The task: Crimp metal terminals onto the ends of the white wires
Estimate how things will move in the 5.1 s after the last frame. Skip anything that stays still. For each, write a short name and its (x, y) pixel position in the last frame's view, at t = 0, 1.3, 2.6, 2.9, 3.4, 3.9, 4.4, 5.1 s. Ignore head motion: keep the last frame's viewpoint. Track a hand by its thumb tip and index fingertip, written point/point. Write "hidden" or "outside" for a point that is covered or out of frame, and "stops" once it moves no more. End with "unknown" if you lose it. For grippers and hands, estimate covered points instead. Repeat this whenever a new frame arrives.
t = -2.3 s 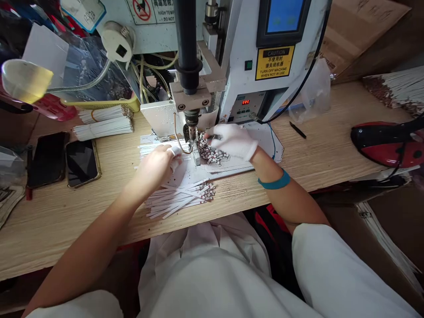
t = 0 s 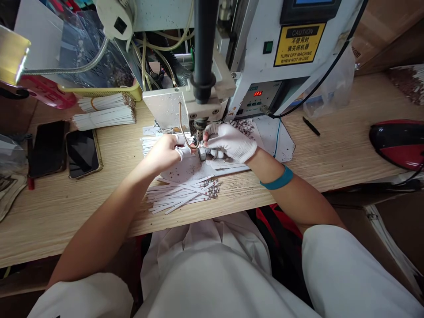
white wire: (195, 147) (152, 162) hidden hidden hidden hidden hidden hidden
white wire: hidden hidden (187, 152) (192, 147) (195, 145) (194, 146) (194, 145) hidden
small metal terminal: hidden hidden (211, 136) (201, 140) (201, 141) (201, 143) (202, 143) hidden
left hand: (198, 150)/(191, 152) (162, 134)/(174, 161) (183, 156)/(186, 157) (190, 153)/(188, 153) (193, 151)/(190, 152) (192, 151)/(190, 152) (193, 150)/(191, 150) (181, 163)/(185, 164)
right hand: (202, 145)/(205, 140) (202, 146)/(206, 137) (213, 139)/(212, 137) (203, 144)/(204, 139) (203, 144)/(204, 139) (202, 145)/(204, 137) (202, 144)/(206, 136) (216, 145)/(213, 148)

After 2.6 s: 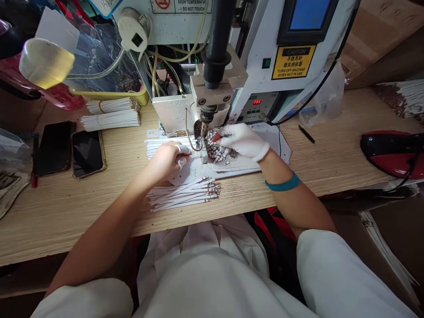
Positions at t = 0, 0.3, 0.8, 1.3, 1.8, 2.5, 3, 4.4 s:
white wire: (190, 155) (195, 150) (198, 148) (197, 149) (197, 148) hidden hidden hidden
small metal terminal: (214, 140) (205, 144) (205, 144) (205, 146) (205, 146) hidden hidden hidden
small metal terminal: hidden hidden hidden hidden hidden (214, 151) (208, 145) (206, 146)
left hand: (186, 158)/(189, 160) (194, 155)/(191, 156) (196, 153)/(193, 155) (196, 153)/(193, 155) (197, 153)/(194, 153) (184, 165)/(188, 166) (194, 156)/(189, 158) (196, 155)/(193, 156)
right hand: (216, 142)/(215, 141) (207, 147)/(207, 143) (206, 147)/(207, 142) (205, 148)/(207, 141) (206, 148)/(210, 140) (218, 149)/(215, 151) (210, 144)/(210, 144) (205, 148)/(210, 143)

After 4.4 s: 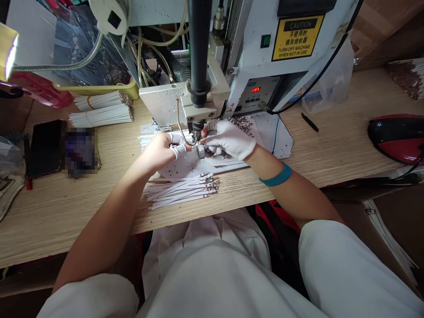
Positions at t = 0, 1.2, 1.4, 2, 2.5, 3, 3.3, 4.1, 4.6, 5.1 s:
white wire: (193, 145) (197, 170) (198, 171) (195, 166) (195, 166) (196, 170) hidden hidden hidden hidden
small metal terminal: (201, 140) (205, 164) (203, 168) (200, 165) (200, 165) (202, 167) hidden hidden hidden hidden
small metal terminal: hidden hidden hidden hidden hidden (222, 146) (213, 133) (206, 132) (200, 139) (200, 140)
left hand: (191, 150)/(188, 151) (184, 176)/(187, 177) (188, 175)/(189, 177) (195, 169)/(188, 175) (198, 167)/(189, 174) (195, 175)/(195, 167) (186, 165)/(189, 165) (178, 144)/(182, 146) (190, 148)/(187, 151) (196, 148)/(191, 151)
right hand: (201, 143)/(205, 136) (210, 163)/(207, 163) (206, 166)/(200, 168) (204, 162)/(204, 170) (203, 162)/(203, 171) (227, 145)/(224, 146) (218, 140)/(216, 135) (207, 134)/(208, 133) (202, 141)/(202, 136) (202, 141)/(203, 136)

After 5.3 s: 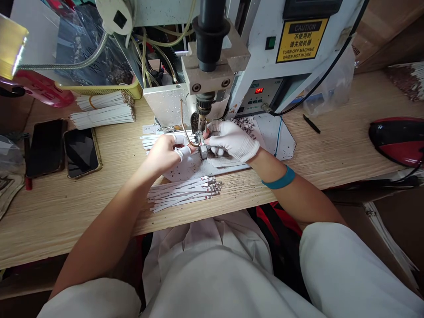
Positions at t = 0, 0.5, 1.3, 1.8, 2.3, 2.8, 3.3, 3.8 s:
white wire: (195, 146) (195, 145) (190, 147) (185, 195) stops
small metal terminal: (203, 140) (203, 142) (224, 134) hidden hidden hidden hidden hidden
small metal terminal: hidden hidden hidden (217, 142) (214, 145) (217, 147) (213, 133) (203, 141)
left hand: (199, 149)/(192, 152) (197, 150)/(191, 152) (175, 161)/(174, 161) (179, 150)/(186, 149) (184, 150)/(187, 152) (181, 147)/(186, 147) (196, 150)/(192, 153) (199, 149)/(191, 154)
right hand: (204, 142)/(206, 137) (204, 142)/(207, 136) (227, 132)/(232, 125) (219, 145)/(216, 145) (216, 143)/(216, 146) (222, 144)/(219, 147) (212, 135)/(215, 133) (205, 143)/(207, 139)

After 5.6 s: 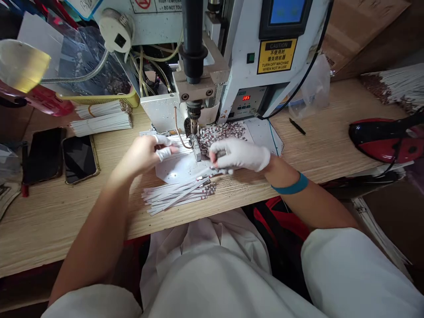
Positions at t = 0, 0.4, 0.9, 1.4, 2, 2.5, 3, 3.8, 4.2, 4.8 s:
white wire: hidden hidden (185, 150) (188, 149) (190, 148) (191, 147) (185, 150) (193, 149) (190, 182) hidden
small metal terminal: hidden hidden (208, 140) (202, 146) (198, 143) (198, 143) (194, 146) (217, 133) hidden hidden
right hand: (218, 162)/(217, 157) (212, 154)/(209, 154) (208, 141)/(209, 143) (206, 149)/(204, 150) (199, 144)/(198, 140) (198, 144)/(199, 139) (194, 145)/(197, 140) (222, 129)/(224, 122) (215, 155)/(213, 154) (204, 144)/(206, 139)

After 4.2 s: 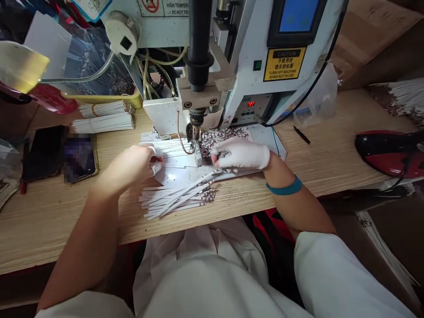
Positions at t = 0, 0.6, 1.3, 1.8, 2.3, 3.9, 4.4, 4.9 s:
left hand: (162, 164)/(163, 165) (184, 158)/(181, 158) (192, 156)/(186, 158) (192, 156)/(186, 157) (191, 155)/(185, 157) (191, 156)/(190, 157) unknown
right hand: (216, 161)/(214, 161) (205, 150)/(207, 145) (199, 150)/(201, 146) (199, 150)/(202, 145) (202, 145)/(205, 140) (200, 150)/(202, 144) stops

